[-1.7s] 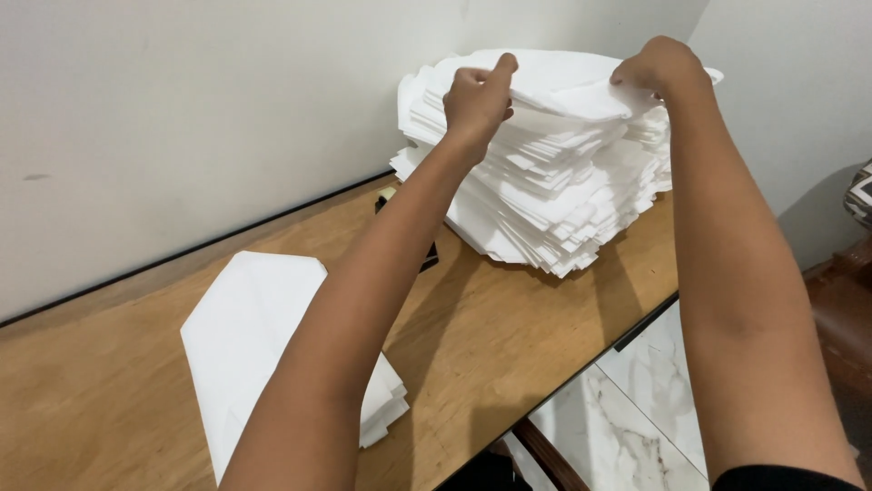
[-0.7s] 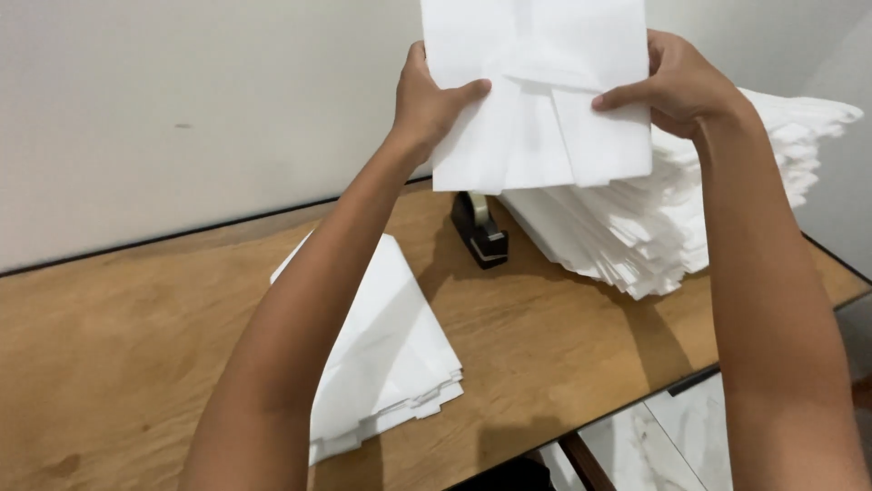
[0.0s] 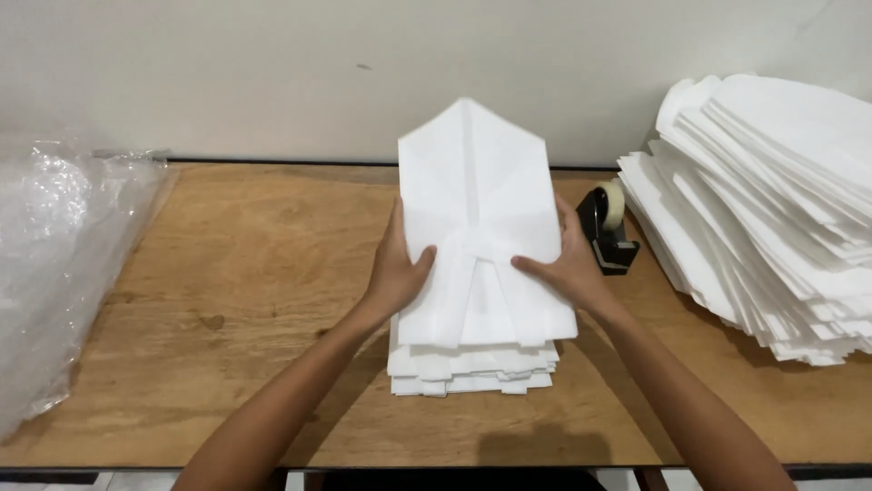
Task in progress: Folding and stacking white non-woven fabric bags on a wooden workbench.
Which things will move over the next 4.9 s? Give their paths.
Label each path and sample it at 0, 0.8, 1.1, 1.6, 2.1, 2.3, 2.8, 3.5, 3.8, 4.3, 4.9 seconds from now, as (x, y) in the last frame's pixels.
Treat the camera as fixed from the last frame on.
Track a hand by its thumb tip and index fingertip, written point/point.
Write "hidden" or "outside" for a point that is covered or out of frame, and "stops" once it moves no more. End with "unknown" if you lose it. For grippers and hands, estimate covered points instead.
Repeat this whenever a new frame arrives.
white non-woven fabric bag: (480, 229) (464, 281) (461, 282) (473, 278) (473, 278) (473, 278) (473, 278) (473, 278) (473, 278) (473, 278) hidden
white non-woven fabric bag: (804, 136) (804, 136) (804, 136) (804, 136) (804, 136) (804, 136) outside outside outside (658, 85) (467, 283)
left hand: (433, 244)/(395, 192) (435, 303)/(392, 259) (428, 291)/(391, 261) (583, 263)/(563, 180) outside (844, 210)/outside outside (846, 133)/(785, 130) (796, 136)/(753, 79) (561, 87)/(540, 101) (408, 308)/(393, 283)
right hand: (511, 266)/(555, 196) (498, 307)/(529, 253) (500, 311)/(527, 258) (669, 218)/(736, 166) outside outside outside outside outside (683, 154)/(736, 95) (501, 329)/(545, 278)

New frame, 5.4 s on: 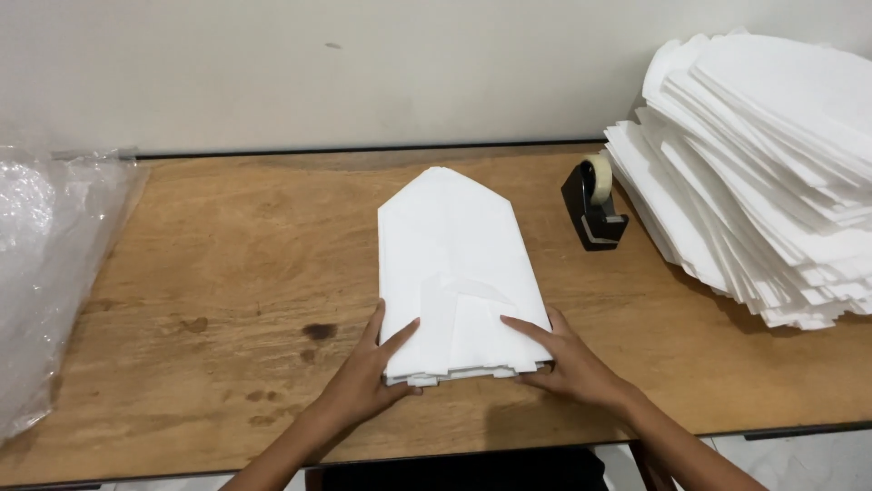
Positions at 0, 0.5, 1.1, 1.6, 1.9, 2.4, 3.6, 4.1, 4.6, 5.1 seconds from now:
white non-woven fabric bag: (454, 273) (448, 246) (450, 238) (447, 230) (452, 228) (453, 239) (449, 250) (444, 244) (445, 238) (448, 238)
small stack of white fabric bags: (455, 284) (450, 258) (451, 253) (451, 252) (454, 252) (455, 252) (451, 267) stops
left hand: (419, 391)/(415, 319) (416, 346)/(420, 286) (430, 328)/(425, 291) (413, 298)/(414, 293) (427, 329)/(427, 308) (410, 267)/(382, 250) (414, 333)/(421, 318) (492, 345)/(487, 326) (468, 320)/(465, 317) (458, 322)/(472, 314)
right hand: (516, 381)/(504, 318) (510, 340)/(493, 284) (512, 340)/(488, 294) (516, 284)/(515, 274) (521, 281)/(535, 281) (515, 254)/(528, 228) (535, 340)/(521, 295) (519, 297)/(515, 289) (509, 333)/(505, 313) (516, 299)/(513, 298)

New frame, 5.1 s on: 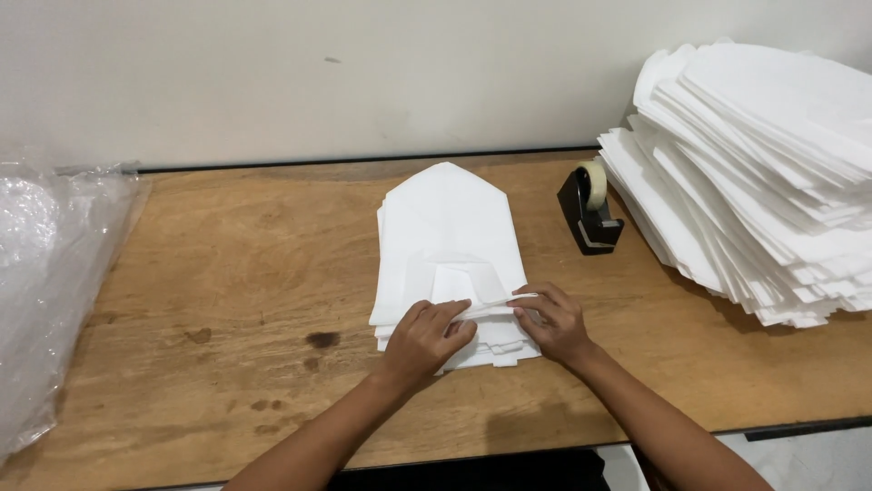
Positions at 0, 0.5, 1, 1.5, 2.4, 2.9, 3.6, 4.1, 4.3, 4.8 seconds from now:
left hand: (458, 329)/(471, 321) (459, 327)/(466, 323) (455, 323)/(466, 322) (461, 334)/(468, 326) (464, 349)/(473, 332) (458, 329)/(460, 328) (455, 327)/(456, 330) (466, 330)/(476, 326) (476, 350)/(493, 331) (475, 353)/(490, 307)
right hand: (515, 305)/(511, 304) (509, 333)/(514, 327) (512, 352)/(515, 338) (512, 324)/(514, 319) (508, 326)/(517, 324) (505, 345)/(509, 333) (507, 366)/(508, 331) (508, 336)/(522, 335) (517, 356)/(527, 321) (506, 326)/(505, 305)

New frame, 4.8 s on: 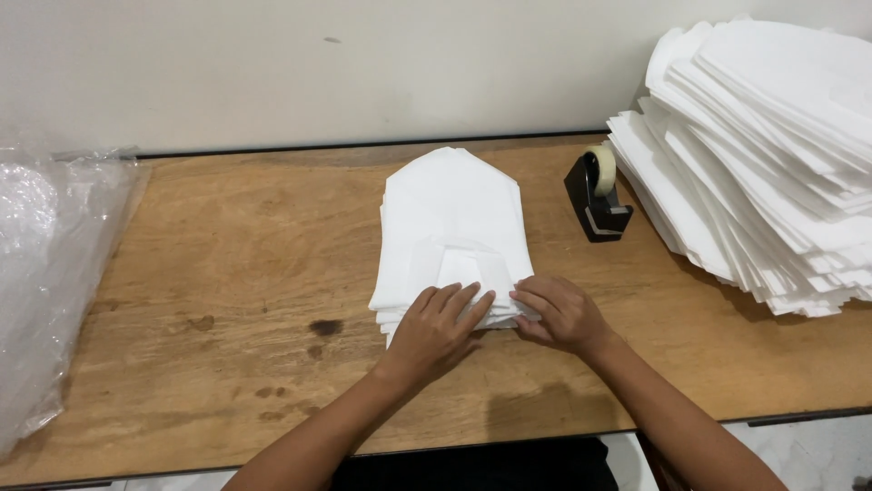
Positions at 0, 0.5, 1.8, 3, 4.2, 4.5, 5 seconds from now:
white non-woven fabric bag: (452, 235) (451, 233) (457, 253) (460, 256) (485, 239) stops
white non-woven fabric bag: (792, 78) (792, 78) (792, 78) (792, 78) outside outside outside
small stack of white fabric bags: (454, 251) (453, 250) (460, 271) (465, 269) (471, 258) stops
left hand: (479, 341)/(495, 295) (473, 326)/(485, 298) (393, 217)/(367, 208) (401, 171)/(398, 164) outside outside/(866, 40) (841, 11)/outside
right hand: (512, 314)/(510, 293) (511, 328)/(511, 301) (494, 200)/(519, 184) (494, 193)/(494, 171) outside outside/(865, 98) outside

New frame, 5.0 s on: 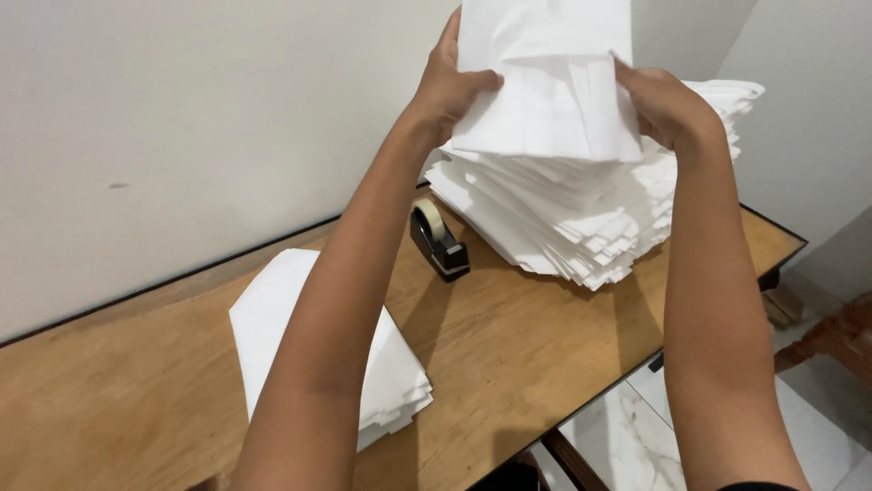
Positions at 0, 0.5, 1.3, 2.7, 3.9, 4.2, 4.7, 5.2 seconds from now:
white non-woven fabric bag: (548, 52) (312, 93) (297, 364) (299, 349) stops
white non-woven fabric bag: hidden (528, 127) (528, 127) (528, 127) (563, 121) (554, 81) (299, 149) (261, 332)
left hand: (500, 79)/(457, 7) (274, 159)/(206, 92) (291, 395)/(241, 370) (269, 341)/(220, 321) (498, 135)/(492, 90) (486, 92)/(460, 40) (237, 155)/(219, 125) (260, 355)/(215, 320)
right hand: (606, 52)/(595, 90) (398, 157)/(438, 77) (362, 380)/(379, 307) (399, 294)/(413, 249) (613, 123)/(653, 114) (611, 109)/(657, 99) (397, 172)/(430, 121) (338, 341)/(365, 272)

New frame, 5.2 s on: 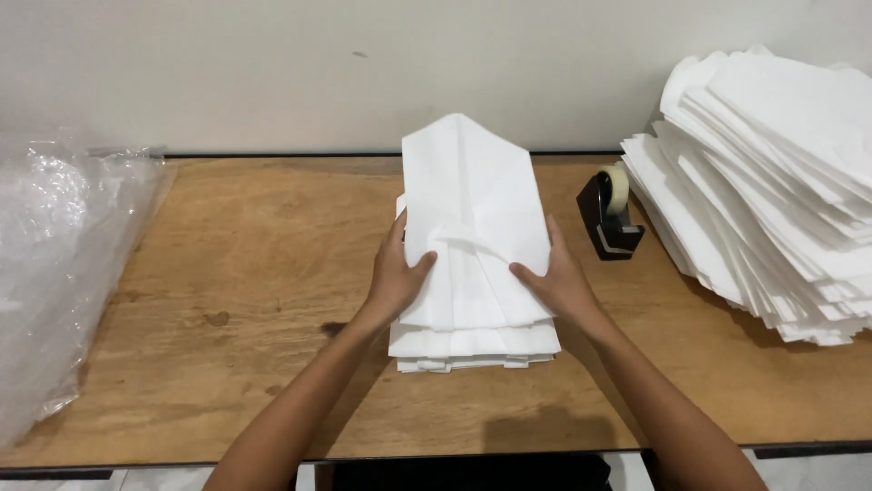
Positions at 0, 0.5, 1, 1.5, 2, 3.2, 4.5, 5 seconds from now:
white non-woven fabric bag: (473, 225) (465, 256) (464, 260) (487, 271) (487, 271) (487, 271) hidden hidden
white non-woven fabric bag: (801, 112) (801, 112) (801, 112) (801, 112) outside (621, 159) (464, 259) (457, 256)
left hand: (433, 248)/(406, 202) (428, 282)/(393, 257) (430, 285)/(394, 260) (508, 256)/(468, 205) (728, 178)/(850, 138) (477, 143)/(533, 145) (428, 375)/(448, 324) (448, 340)/(438, 316)
right hand: (506, 266)/(550, 215) (507, 288)/(532, 258) (508, 294)/(533, 262) (619, 235)/(666, 190) (842, 218)/(849, 198) (693, 173)/(675, 106) (521, 313)/(535, 270) (520, 350)/(497, 308)

